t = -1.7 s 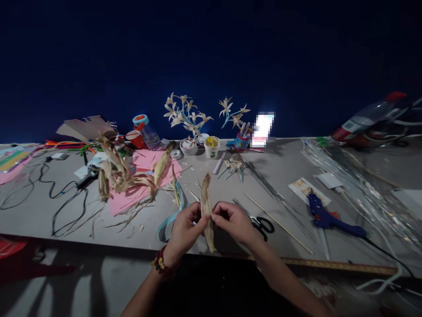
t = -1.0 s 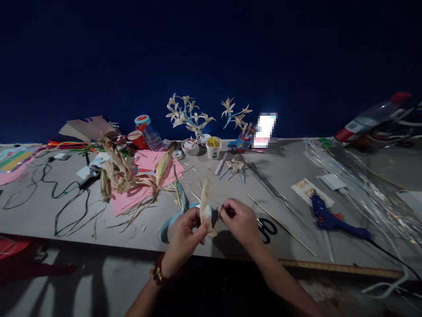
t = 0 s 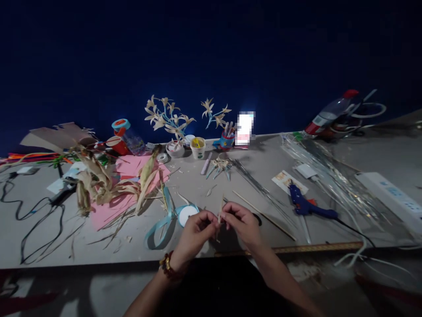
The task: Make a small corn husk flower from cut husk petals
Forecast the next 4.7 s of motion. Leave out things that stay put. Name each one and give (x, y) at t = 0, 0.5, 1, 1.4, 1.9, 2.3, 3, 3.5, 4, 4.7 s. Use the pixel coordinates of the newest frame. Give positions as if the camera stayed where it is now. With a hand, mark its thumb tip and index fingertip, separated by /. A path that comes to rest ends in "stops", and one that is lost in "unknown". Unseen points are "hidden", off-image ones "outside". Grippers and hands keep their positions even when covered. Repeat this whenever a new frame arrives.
narrow corn husk strip: (220, 219) (220, 219) (214, 211) (217, 208) (220, 210) (228, 213) (223, 224) (222, 228) (220, 234) (220, 233)
long wooden skewer: (264, 215) (264, 215) (264, 215) (264, 215) (272, 207) (247, 237) (235, 242) (242, 241) (233, 239) (232, 233)
left hand: (223, 222)/(219, 227) (221, 226)/(216, 230) (207, 227)/(205, 234) (208, 224)/(206, 226) (211, 223)/(208, 225) (217, 225)/(215, 228) (217, 234)/(213, 239) (214, 230)/(212, 235) stops
right hand: (219, 211)/(222, 218) (220, 213)/(224, 219) (230, 217)/(230, 222) (253, 215)/(251, 212) (266, 209)/(263, 211) (223, 228)/(226, 238) (221, 230)/(222, 249) (223, 231)/(225, 244) (222, 229)/(227, 250) (224, 226)/(227, 250)

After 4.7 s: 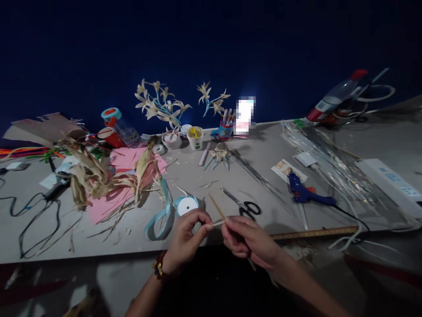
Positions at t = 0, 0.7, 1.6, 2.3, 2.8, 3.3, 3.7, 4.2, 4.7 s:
narrow corn husk strip: (218, 224) (216, 224) (220, 220) (221, 216) (222, 225) (216, 219) (220, 209) (220, 209) (233, 210)
long wooden skewer: (232, 232) (229, 232) (222, 237) (223, 236) (243, 239) (226, 240) hidden (230, 239) hidden
left hand: (211, 223)/(209, 229) (209, 226)/(209, 228) (217, 237)/(216, 225) (212, 225)/(213, 226) (211, 228)/(210, 230) (212, 226)/(213, 226) (209, 221)/(207, 225) (216, 225)/(211, 226) (209, 232)/(209, 230)
right hand: (222, 217)/(226, 240) (219, 219)/(223, 240) (216, 224)/(221, 242) (215, 226)/(216, 243) (233, 216)/(246, 240) (210, 225)/(218, 243) (240, 204)/(237, 222) (214, 213)/(220, 215) (231, 199)/(237, 203)

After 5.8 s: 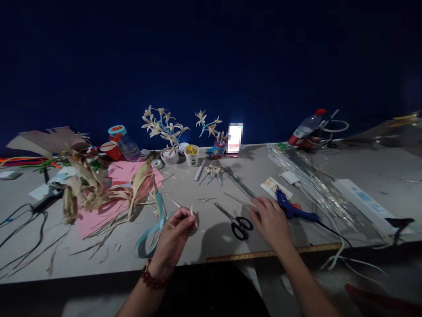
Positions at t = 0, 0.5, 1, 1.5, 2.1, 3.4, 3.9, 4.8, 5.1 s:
narrow corn husk strip: (194, 217) (190, 215) (195, 211) (198, 213) (200, 214) (206, 220) (206, 221) (208, 228) (210, 231)
long wooden skewer: (253, 210) (246, 222) stops
black-handled scissors: (234, 220) (234, 220) (232, 247) (215, 243) (218, 241) (219, 247) (219, 247) (219, 215) (219, 214)
left hand: (192, 215)/(189, 219) (187, 209)/(185, 212) (193, 206)/(190, 209) (202, 211)/(197, 214) (204, 212)/(200, 215) (210, 224)/(208, 231) (209, 224)/(207, 232) (208, 228)/(207, 234) (210, 233)/(208, 239)
right hand: (249, 209)/(248, 207) (247, 225)/(247, 225) (241, 255)/(230, 251) (217, 250)/(214, 246) (215, 250)/(222, 254) (217, 257)/(226, 258) (215, 257)/(227, 259) (208, 231)/(214, 220) (208, 228)/(215, 219)

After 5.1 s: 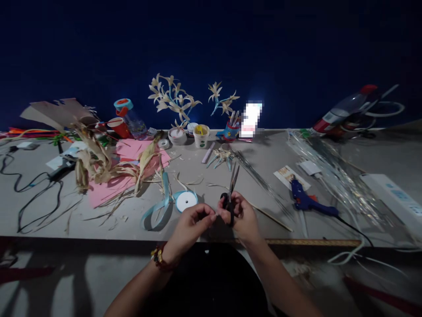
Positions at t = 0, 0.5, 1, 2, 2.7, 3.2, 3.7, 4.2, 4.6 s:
narrow corn husk strip: (217, 213) (209, 206) (209, 206) (212, 214) (215, 224) (210, 215) (206, 205) stops
black-handled scissors: (230, 196) (218, 226) (217, 226) (234, 207) (233, 202) (231, 202) (219, 232) stops
left hand: (217, 215)/(214, 221) (210, 209)/(210, 215) (208, 208)/(209, 216) (212, 216)/(210, 223) (215, 221)/(213, 229) (213, 216)/(207, 217) (210, 206)/(205, 209) stops
right hand: (215, 210)/(223, 203) (214, 239)/(220, 239) (210, 237)/(219, 240) (218, 223)/(224, 217) (215, 221)/(221, 211) (214, 221)/(220, 212) (212, 246)/(217, 243) (210, 245)/(219, 245) (209, 243)/(219, 245)

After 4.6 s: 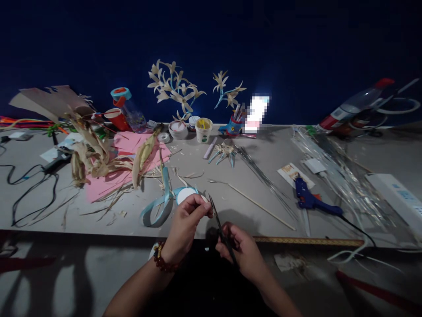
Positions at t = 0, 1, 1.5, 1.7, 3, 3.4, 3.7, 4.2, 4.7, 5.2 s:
narrow corn husk strip: (206, 202) (220, 225) (213, 206) (214, 205) (214, 207) (213, 207) (211, 209) (212, 216) (220, 221) (220, 219)
black-handled scissors: (220, 227) (240, 206) (222, 223) (220, 224) (219, 226) (219, 226) (226, 225) (224, 233) (244, 207) (253, 214)
left hand: (210, 203)/(206, 207) (220, 223)/(218, 226) (213, 209)/(209, 212) (213, 208)/(212, 213) (212, 209)/(212, 216) (213, 209)/(214, 214) (210, 210)/(209, 215) (212, 216)/(209, 219) (220, 222)/(214, 225) (205, 204)/(209, 209)
right hand: (211, 242)/(221, 243) (218, 228)/(225, 215) (215, 238)/(221, 239) (210, 239)/(221, 241) (211, 240)/(223, 244) (210, 240)/(224, 244) (215, 237)/(226, 239) (223, 249)/(229, 249) (223, 223)/(227, 214) (227, 222)/(234, 215)

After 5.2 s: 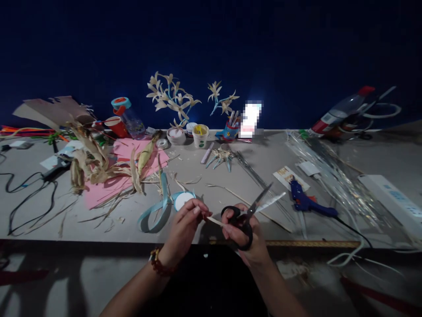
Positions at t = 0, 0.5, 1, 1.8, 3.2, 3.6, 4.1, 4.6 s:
narrow corn husk strip: (216, 222) (213, 216) (210, 211) (208, 210) (206, 212) (206, 211) (206, 216) (208, 217)
black-handled scissors: (248, 216) (242, 217) (223, 231) (222, 233) (222, 237) (222, 236) (233, 222) (230, 221)
left hand: (201, 207)/(205, 212) (211, 217)/(211, 221) (208, 213)/(208, 221) (208, 215)/(207, 223) (207, 217)/(205, 226) (208, 216)/(206, 225) (206, 213)/(202, 220) (207, 212)/(205, 221)
right hand: (223, 224)/(230, 217) (217, 225)/(225, 219) (217, 249)/(228, 246) (214, 251)/(230, 248) (214, 255)/(231, 251) (213, 252)/(232, 250) (236, 230)/(242, 229) (245, 225)/(241, 219)

